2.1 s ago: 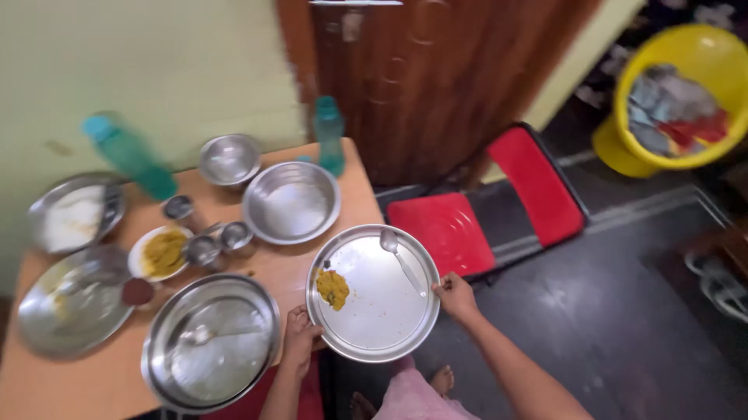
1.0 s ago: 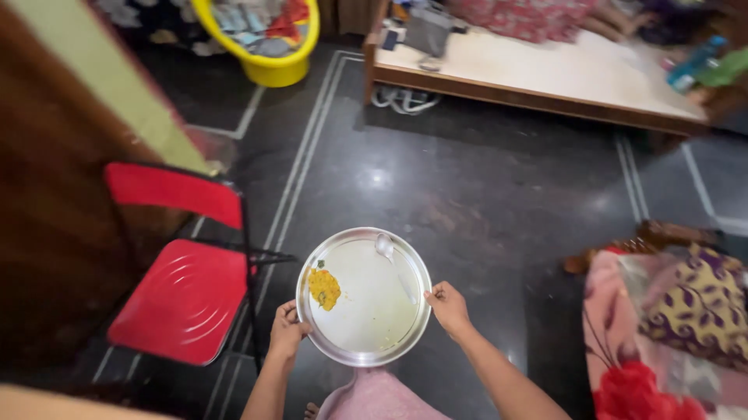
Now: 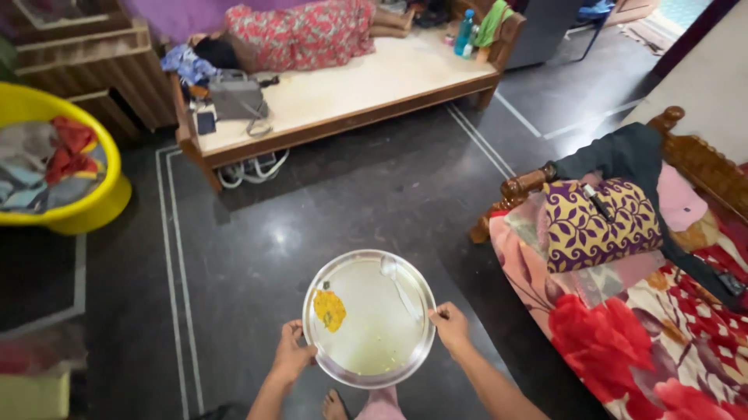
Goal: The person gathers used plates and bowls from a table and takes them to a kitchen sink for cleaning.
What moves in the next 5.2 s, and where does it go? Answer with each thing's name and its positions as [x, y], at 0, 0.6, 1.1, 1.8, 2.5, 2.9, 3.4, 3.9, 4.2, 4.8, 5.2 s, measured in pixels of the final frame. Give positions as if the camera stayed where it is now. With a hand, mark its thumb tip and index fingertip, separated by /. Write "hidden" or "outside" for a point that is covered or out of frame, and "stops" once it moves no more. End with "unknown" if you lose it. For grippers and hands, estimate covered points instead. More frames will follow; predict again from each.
steel plate with yellow food scraps and spoon: [369, 318] [377, 274] [399, 221] [446, 154] [503, 99] [532, 71] [553, 49] [585, 22] [607, 2] outside outside
left hand: [317, 347]/[304, 324] [321, 284]/[316, 259] [348, 224]/[347, 208] [400, 151]/[399, 137] [464, 91]/[464, 82] [495, 60]/[497, 53] [517, 40]/[518, 35] [551, 13]/[552, 8] outside outside outside
right hand: [428, 310]/[433, 314] [437, 283]/[440, 289] [449, 231]/[452, 237] [495, 166]/[496, 172] [547, 116]/[546, 121] [569, 91]/[569, 95] [592, 63]/[592, 68] [620, 37]/[618, 42] [641, 20]/[638, 24] [673, 9]/[671, 14] outside

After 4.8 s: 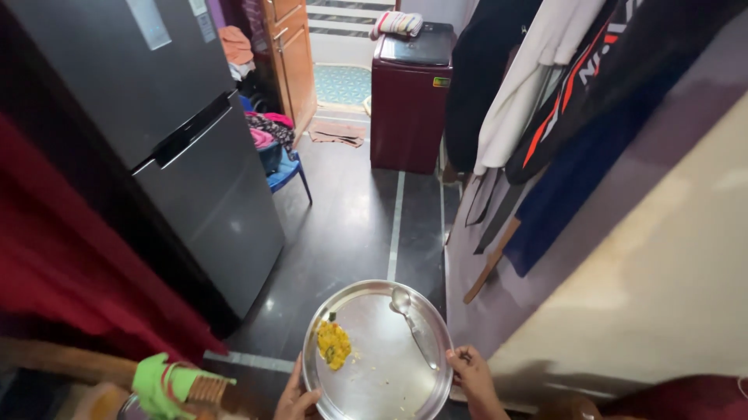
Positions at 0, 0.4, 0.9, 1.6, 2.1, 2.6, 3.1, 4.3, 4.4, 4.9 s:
steel plate with yellow food scraps and spoon: [378, 355] [376, 273] [382, 202] [394, 126] [406, 105] [430, 82] [459, 82] [558, 121] [569, 122] [603, 127]
left hand: [318, 393]/[307, 354] [325, 302]/[313, 275] [336, 228]/[335, 213] [358, 129]/[360, 124] [375, 105]/[376, 101] [406, 69]/[405, 65] [433, 67]/[439, 65] [531, 88]/[544, 93] [542, 87]/[554, 93] [573, 103]/[579, 105]
right hand: [448, 351]/[452, 356] [439, 261]/[441, 266] [437, 190]/[438, 195] [436, 124]/[437, 127] [442, 105]/[444, 109] [460, 94]/[461, 97] [481, 94]/[483, 98] [554, 157]/[561, 163] [564, 159]/[571, 166] [606, 154]/[614, 160]

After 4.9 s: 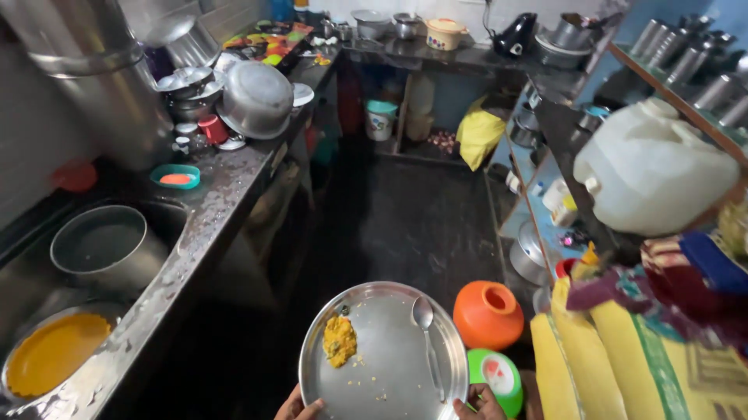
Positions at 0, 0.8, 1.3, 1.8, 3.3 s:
steel plate with yellow food scraps and spoon: [383, 362] [316, 253] [226, 213] [206, 188] [176, 180]
left hand: [322, 398]/[318, 374] [275, 301]/[257, 276] [191, 250]/[176, 238] [165, 218]/[158, 215] [169, 224]/[163, 225]
right hand: [454, 401]/[465, 393] [376, 246]/[381, 242] [271, 193]/[277, 192] [245, 174]/[252, 173] unknown

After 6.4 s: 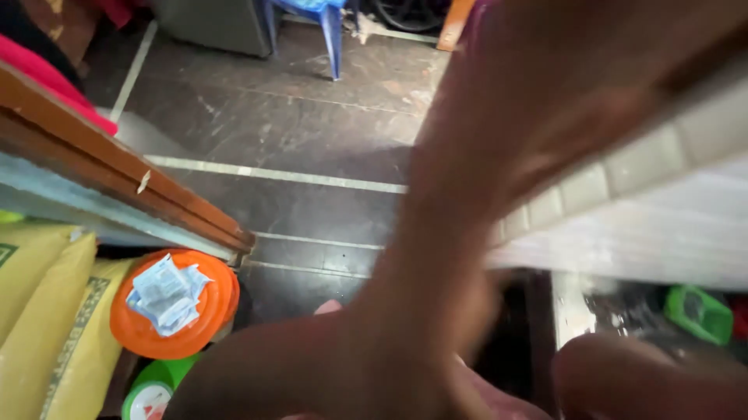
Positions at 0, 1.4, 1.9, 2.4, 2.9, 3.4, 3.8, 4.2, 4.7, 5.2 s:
left hand: [658, 266]/outside outside outside outside outside outside outside outside outside outside
right hand: [578, 355]/[578, 306] outside outside outside outside outside outside outside outside outside

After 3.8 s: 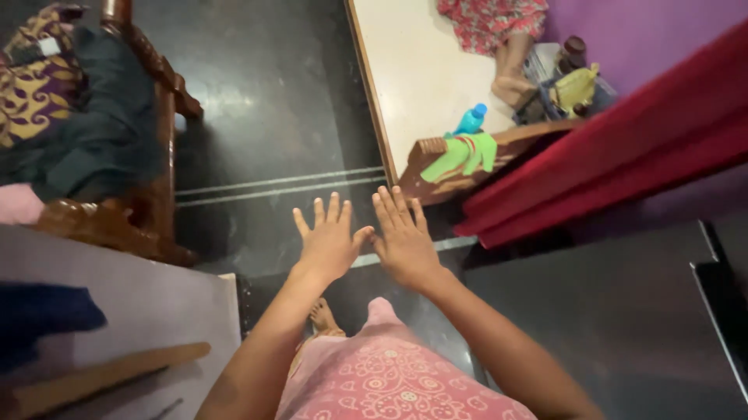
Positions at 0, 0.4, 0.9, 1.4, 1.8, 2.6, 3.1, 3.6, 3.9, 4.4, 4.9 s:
left hand: [368, 230]/[343, 201] [334, 106]/[308, 80] [307, 15]/outside outside outside outside outside outside outside outside outside
right hand: [371, 236]/[378, 195] [332, 103]/[342, 66] [305, 18]/outside outside outside outside outside outside outside outside outside

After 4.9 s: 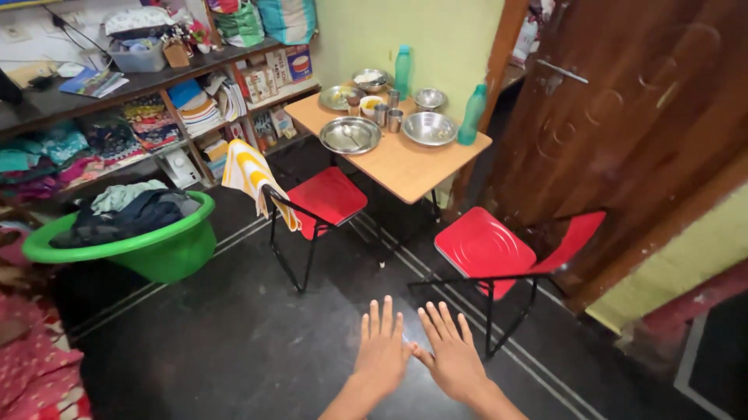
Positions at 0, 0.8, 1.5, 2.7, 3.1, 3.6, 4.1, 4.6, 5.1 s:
smaller steel plate with white residue and spoon: [349, 135] [349, 135] [349, 135] [375, 182] [376, 190] [377, 191] [396, 202] [453, 212] [549, 251]
left hand: [413, 343]/[397, 311] [415, 226]/[399, 205] [406, 208]/[391, 195] [367, 206]/[350, 204] [354, 219]/[346, 208] [353, 218]/[346, 208] [365, 228]/[361, 215] [418, 236]/[419, 225] [505, 272]/[516, 264]
right hand: [414, 349]/[423, 309] [415, 228]/[417, 209] [406, 209]/[406, 194] [389, 200]/[394, 191] [397, 208]/[398, 209] [402, 208]/[404, 208] [422, 222]/[424, 222] [480, 250]/[483, 252] [567, 324]/[570, 329]

